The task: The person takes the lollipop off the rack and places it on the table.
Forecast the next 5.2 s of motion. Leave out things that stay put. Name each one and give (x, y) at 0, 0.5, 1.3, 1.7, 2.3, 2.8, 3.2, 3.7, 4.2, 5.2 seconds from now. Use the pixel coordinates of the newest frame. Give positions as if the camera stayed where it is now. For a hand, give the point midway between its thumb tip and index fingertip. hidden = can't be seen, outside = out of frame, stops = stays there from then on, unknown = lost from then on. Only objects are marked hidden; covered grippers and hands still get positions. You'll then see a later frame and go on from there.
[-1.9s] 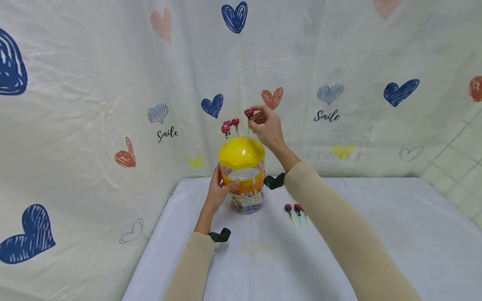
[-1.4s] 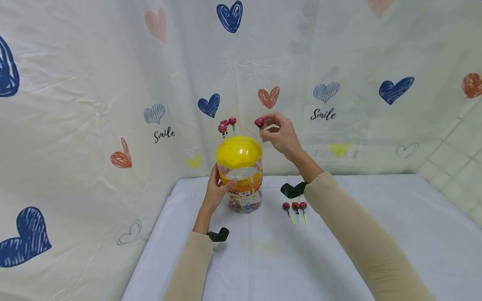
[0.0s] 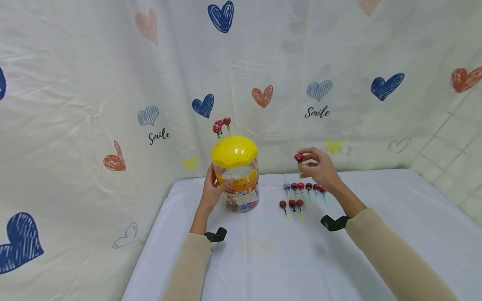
red lollipop with green stick: (299, 159) (307, 173) (310, 192) (309, 199) (308, 203) (307, 205) (309, 205) stops
right hand: (304, 159) (313, 174) (316, 192) (315, 201) (313, 204) (314, 206) (315, 204) (300, 175) (252, 135) (225, 130)

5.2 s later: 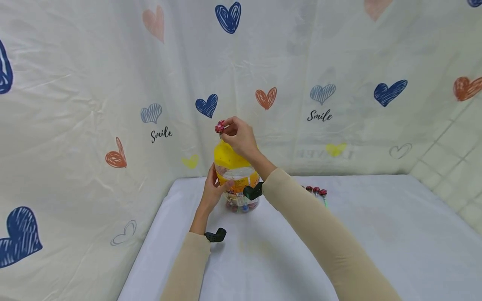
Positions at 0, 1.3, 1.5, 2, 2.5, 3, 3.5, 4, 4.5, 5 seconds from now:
red lollipop with yellow stick: (219, 130) (256, 139) (265, 145) (288, 158) (308, 173) (320, 187) (323, 199) (323, 203) (322, 205) (321, 207)
right hand: (228, 130) (262, 139) (271, 145) (294, 158) (313, 173) (325, 188) (330, 200) (329, 204) (328, 206) (326, 208)

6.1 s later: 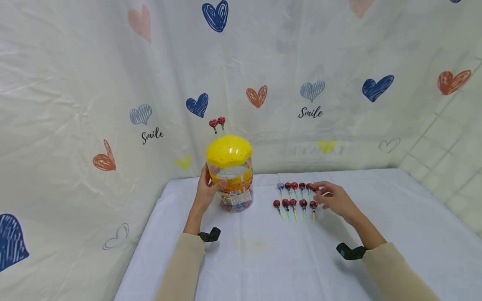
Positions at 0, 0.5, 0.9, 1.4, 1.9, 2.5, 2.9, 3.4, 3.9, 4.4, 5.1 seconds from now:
red lollipop with green stick: (221, 122) (221, 122) (221, 122) (222, 122) (223, 114) (246, 130) (282, 154) (308, 171) (323, 184) (324, 192) (323, 203)
right hand: (318, 192) (275, 154) (245, 133) (232, 124) (230, 114) (252, 130) (287, 154) (313, 172) (328, 185) (330, 193) (329, 206)

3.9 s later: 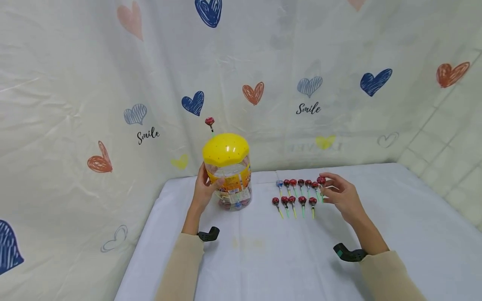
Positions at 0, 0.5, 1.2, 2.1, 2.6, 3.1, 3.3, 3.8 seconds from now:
red lollipop with green stick: (321, 181) (322, 189) (321, 200) (320, 202) (320, 202) hidden hidden hidden
right hand: (326, 182) (329, 190) (328, 202) (330, 198) (301, 174) (236, 133) (228, 126) (218, 126)

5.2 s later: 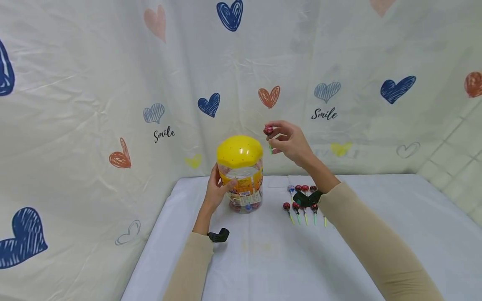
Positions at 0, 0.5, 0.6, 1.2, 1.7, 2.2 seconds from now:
red lollipop with dark wrapper twist: (268, 132) (291, 149) (296, 152) (330, 176) (347, 196) (345, 207)
right hand: (273, 133) (296, 149) (300, 153) (335, 177) (351, 197) (349, 209)

